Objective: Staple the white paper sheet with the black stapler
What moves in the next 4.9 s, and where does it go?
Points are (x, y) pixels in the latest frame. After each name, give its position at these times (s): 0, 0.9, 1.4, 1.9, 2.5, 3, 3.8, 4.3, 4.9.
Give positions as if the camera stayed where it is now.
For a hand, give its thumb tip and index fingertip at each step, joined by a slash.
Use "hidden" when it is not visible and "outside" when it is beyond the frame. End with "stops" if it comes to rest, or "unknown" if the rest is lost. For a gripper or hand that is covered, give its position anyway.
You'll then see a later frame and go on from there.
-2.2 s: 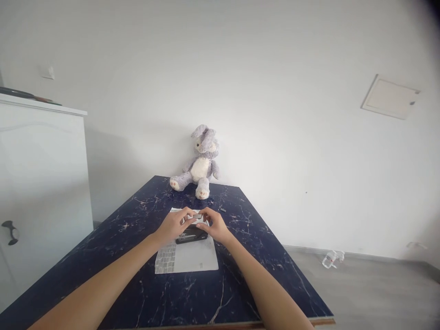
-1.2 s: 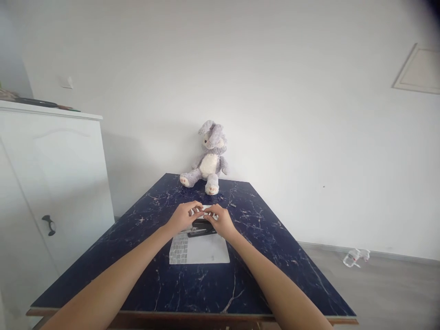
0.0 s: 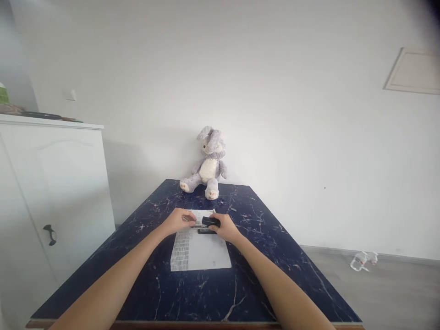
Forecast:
black stapler: (210, 225) (209, 224) (211, 224) (206, 227) (208, 234) (226, 239) (226, 239) (226, 239) (220, 239)
left hand: (197, 223)/(197, 221) (198, 228)/(198, 227) (194, 231)/(197, 230) (199, 230)/(199, 223) (195, 216)/(195, 214) (188, 206)/(190, 211) (118, 197)/(121, 210) (151, 195)/(146, 207) (194, 209)/(195, 213)
right hand: (210, 227)/(208, 220) (211, 227)/(209, 221) (212, 227)/(209, 222) (204, 230)/(203, 223) (210, 241)/(207, 235) (225, 212)/(222, 213) (169, 220)/(166, 212) (187, 234)/(179, 226) (216, 236)/(219, 234)

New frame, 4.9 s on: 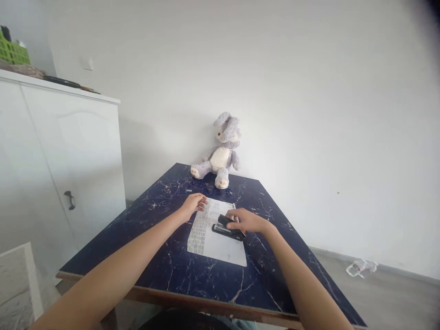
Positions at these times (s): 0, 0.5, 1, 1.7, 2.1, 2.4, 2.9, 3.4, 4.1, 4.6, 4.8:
black stapler: (229, 227) (226, 223) (224, 223) (216, 211) (215, 210) (215, 211) (219, 214) stops
left hand: (205, 195)/(206, 200) (209, 197)/(211, 203) (208, 196)/(211, 203) (212, 203)/(212, 203) (211, 204)/(212, 203) (211, 205)/(211, 204) (211, 195)/(210, 195) (223, 213)/(219, 204) (192, 199)/(193, 196) (198, 194)/(197, 195) (206, 196)/(204, 193)
right hand: (228, 224)/(229, 223) (234, 226)/(226, 220) (233, 224)/(226, 216) (225, 214)/(217, 210) (226, 214)/(217, 209) (227, 214)/(218, 210) (222, 222)/(225, 219) (225, 213)/(219, 210) (255, 210)/(250, 204) (225, 228)/(220, 211) (228, 226)/(222, 211)

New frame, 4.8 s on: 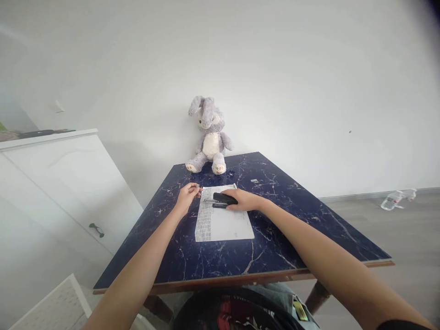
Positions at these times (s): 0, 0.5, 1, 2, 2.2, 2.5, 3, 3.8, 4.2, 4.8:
black stapler: (223, 200) (224, 200) (224, 200) (222, 206) (233, 192) (249, 190) (243, 197) (233, 201) stops
white paper sheet: (223, 215) (223, 215) (223, 215) (223, 215) (223, 215) (217, 213) (208, 212) (201, 214) (202, 213) (205, 214)
left hand: (200, 188)/(199, 186) (210, 196)/(211, 193) (213, 203)/(213, 201) (216, 210)/(217, 202) (216, 209)/(219, 197) (211, 211)/(216, 200) (214, 209)/(217, 199) (221, 207)/(223, 202) (228, 212)/(227, 202) (227, 213)/(222, 195)
right hand: (228, 208)/(219, 196) (228, 208)/(220, 197) (228, 207)/(221, 197) (223, 207)/(219, 202) (232, 192)/(229, 189) (250, 190)/(246, 188) (241, 199)/(237, 196) (232, 204)/(228, 200) (229, 204)/(226, 201) (226, 182)/(220, 174)

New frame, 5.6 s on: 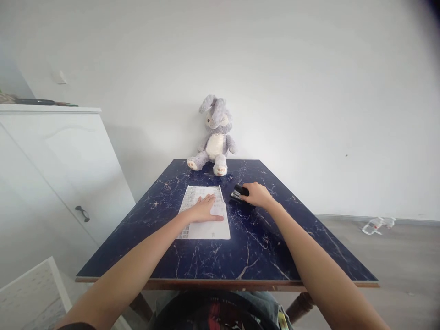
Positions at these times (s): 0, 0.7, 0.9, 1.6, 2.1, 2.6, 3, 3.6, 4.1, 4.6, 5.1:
black stapler: (241, 194) (242, 200) (235, 204) (232, 206) (228, 204) (227, 204) (226, 204) (231, 203) (237, 202) (211, 214) (274, 223)
white paper sheet: (203, 213) (203, 213) (202, 213) (199, 213) (201, 216) (201, 216) (201, 216) (201, 216) (201, 216) (201, 216) (255, 224)
left hand: (222, 218)/(218, 197) (222, 218)/(226, 201) (223, 218)/(227, 202) (221, 218)/(224, 208) (226, 219)/(226, 202) (227, 221)/(225, 202) (226, 220)/(222, 206) (224, 213)/(222, 206) (217, 206)/(221, 204) (192, 186)/(197, 187) (195, 188)/(199, 189)
right hand: (241, 196)/(244, 194) (242, 204)/(240, 201) (238, 207)/(233, 203) (233, 211)/(229, 206) (223, 204)/(222, 203) (219, 198)/(220, 198) (224, 194)/(223, 197) (223, 209)/(229, 208) (231, 204)/(235, 202) (200, 211)/(206, 210) (258, 219)/(257, 214)

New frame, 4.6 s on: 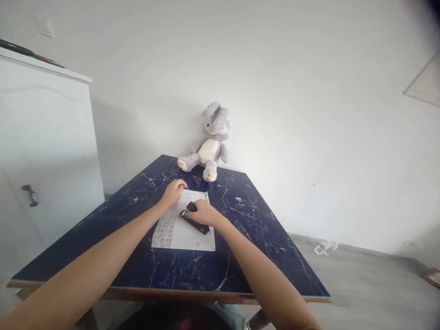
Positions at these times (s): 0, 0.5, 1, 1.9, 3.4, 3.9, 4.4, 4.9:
black stapler: (195, 218) (253, 237) (252, 234) (252, 234) (238, 218) (243, 229) (243, 237) (246, 247)
white paper sheet: (186, 223) (239, 236) (239, 234) (162, 231) (201, 224) (202, 221) (201, 216) (201, 208)
left hand: (182, 186)/(187, 188) (185, 189)/(189, 191) (159, 177)/(155, 178) (136, 171)/(129, 177) (215, 224)/(219, 214) (222, 237)/(226, 219) (222, 232)/(222, 218) (221, 227)/(224, 215)
right hand: (187, 214)/(193, 214) (243, 231)/(241, 226) (228, 204)/(230, 197) (159, 206)/(151, 199) (245, 215)/(246, 218) (242, 221)/(237, 214) (235, 224)/(231, 211) (234, 224)/(229, 214)

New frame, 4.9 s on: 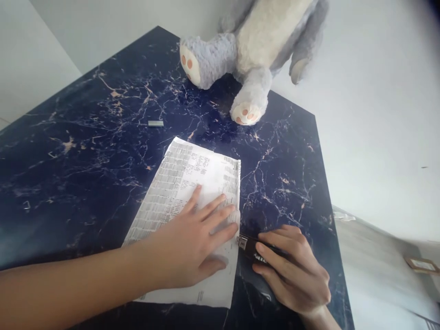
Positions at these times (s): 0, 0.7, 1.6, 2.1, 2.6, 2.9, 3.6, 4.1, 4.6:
black stapler: (258, 254) (245, 236) (275, 238) (251, 226) (246, 190) (205, 205) (212, 205) (231, 185) (234, 185)
white paper sheet: (192, 220) (184, 231) (186, 249) stops
left hand: (229, 265)/(244, 230) (226, 272)/(241, 231) (226, 276)/(242, 229) (224, 270)/(242, 222) (227, 244)/(219, 229) (192, 202)/(176, 223) (175, 163)/(190, 175) (211, 193)/(223, 186) (204, 185)/(208, 175)
right hand: (259, 260)/(257, 249) (258, 267)/(253, 253) (235, 219)/(233, 215) (262, 282)/(264, 254) (257, 224)/(259, 202) (196, 248)/(197, 218) (224, 261)/(209, 219) (245, 228)/(222, 212) (249, 227)/(223, 212)

